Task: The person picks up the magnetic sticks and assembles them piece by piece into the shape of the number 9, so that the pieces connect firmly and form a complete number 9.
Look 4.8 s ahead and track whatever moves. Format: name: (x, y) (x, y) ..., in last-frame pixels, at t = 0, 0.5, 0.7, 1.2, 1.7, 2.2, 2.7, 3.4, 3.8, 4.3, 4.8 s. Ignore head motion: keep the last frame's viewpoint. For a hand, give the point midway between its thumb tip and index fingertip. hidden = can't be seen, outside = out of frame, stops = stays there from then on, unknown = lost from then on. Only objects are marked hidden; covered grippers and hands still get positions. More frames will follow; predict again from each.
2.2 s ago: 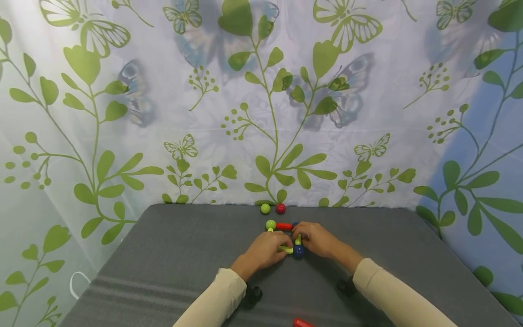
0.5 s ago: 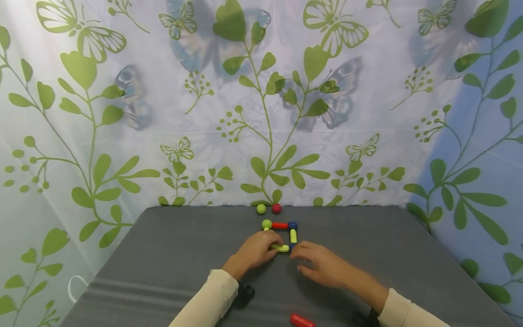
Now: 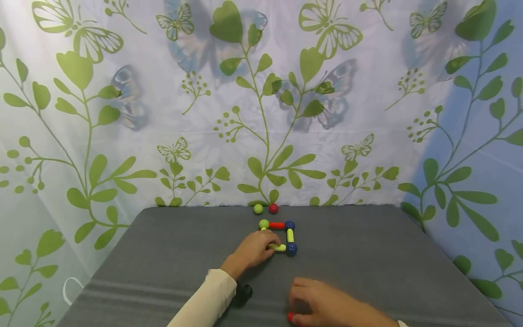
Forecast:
red magnetic stick: (293, 318) (293, 316) (293, 307) (297, 259) (297, 258) (296, 262) (291, 258) stops
red magnetic ball: (273, 208) (273, 208) (273, 208) (273, 208) (273, 208) (273, 208) (273, 208) (273, 208) (272, 208) (279, 207) (293, 227)
right hand: (295, 316) (298, 322) (298, 311) (303, 262) (300, 260) (297, 261) (297, 247) (276, 210) (274, 211) (282, 211) (295, 234)

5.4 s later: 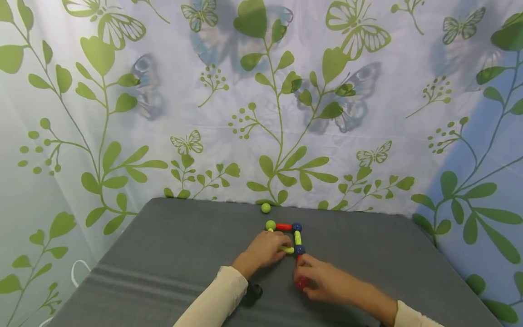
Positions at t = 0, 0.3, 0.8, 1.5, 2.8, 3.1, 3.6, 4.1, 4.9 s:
red magnetic stick: hidden hidden hidden (228, 295) (240, 284) (249, 285) (261, 279) (284, 277) (287, 277)
left hand: (292, 251) (291, 251) (291, 251) (262, 246) (247, 288) (255, 289) (266, 283) (290, 281) (294, 282)

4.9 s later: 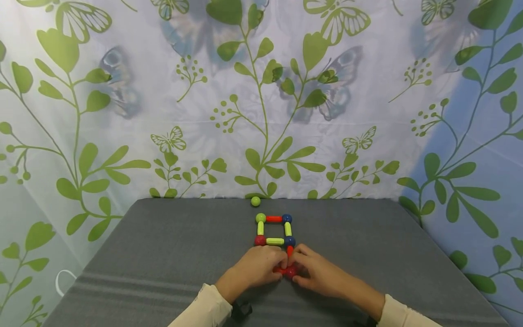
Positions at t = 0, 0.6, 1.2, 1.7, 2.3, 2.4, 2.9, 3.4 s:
lime green magnetic ball: (256, 201) (256, 201) (256, 201) (255, 201) (247, 218) (248, 230) (253, 269) (253, 268)
left hand: (285, 274) (262, 224) (261, 196) (261, 204) (255, 222) (256, 234) (261, 274) (261, 275)

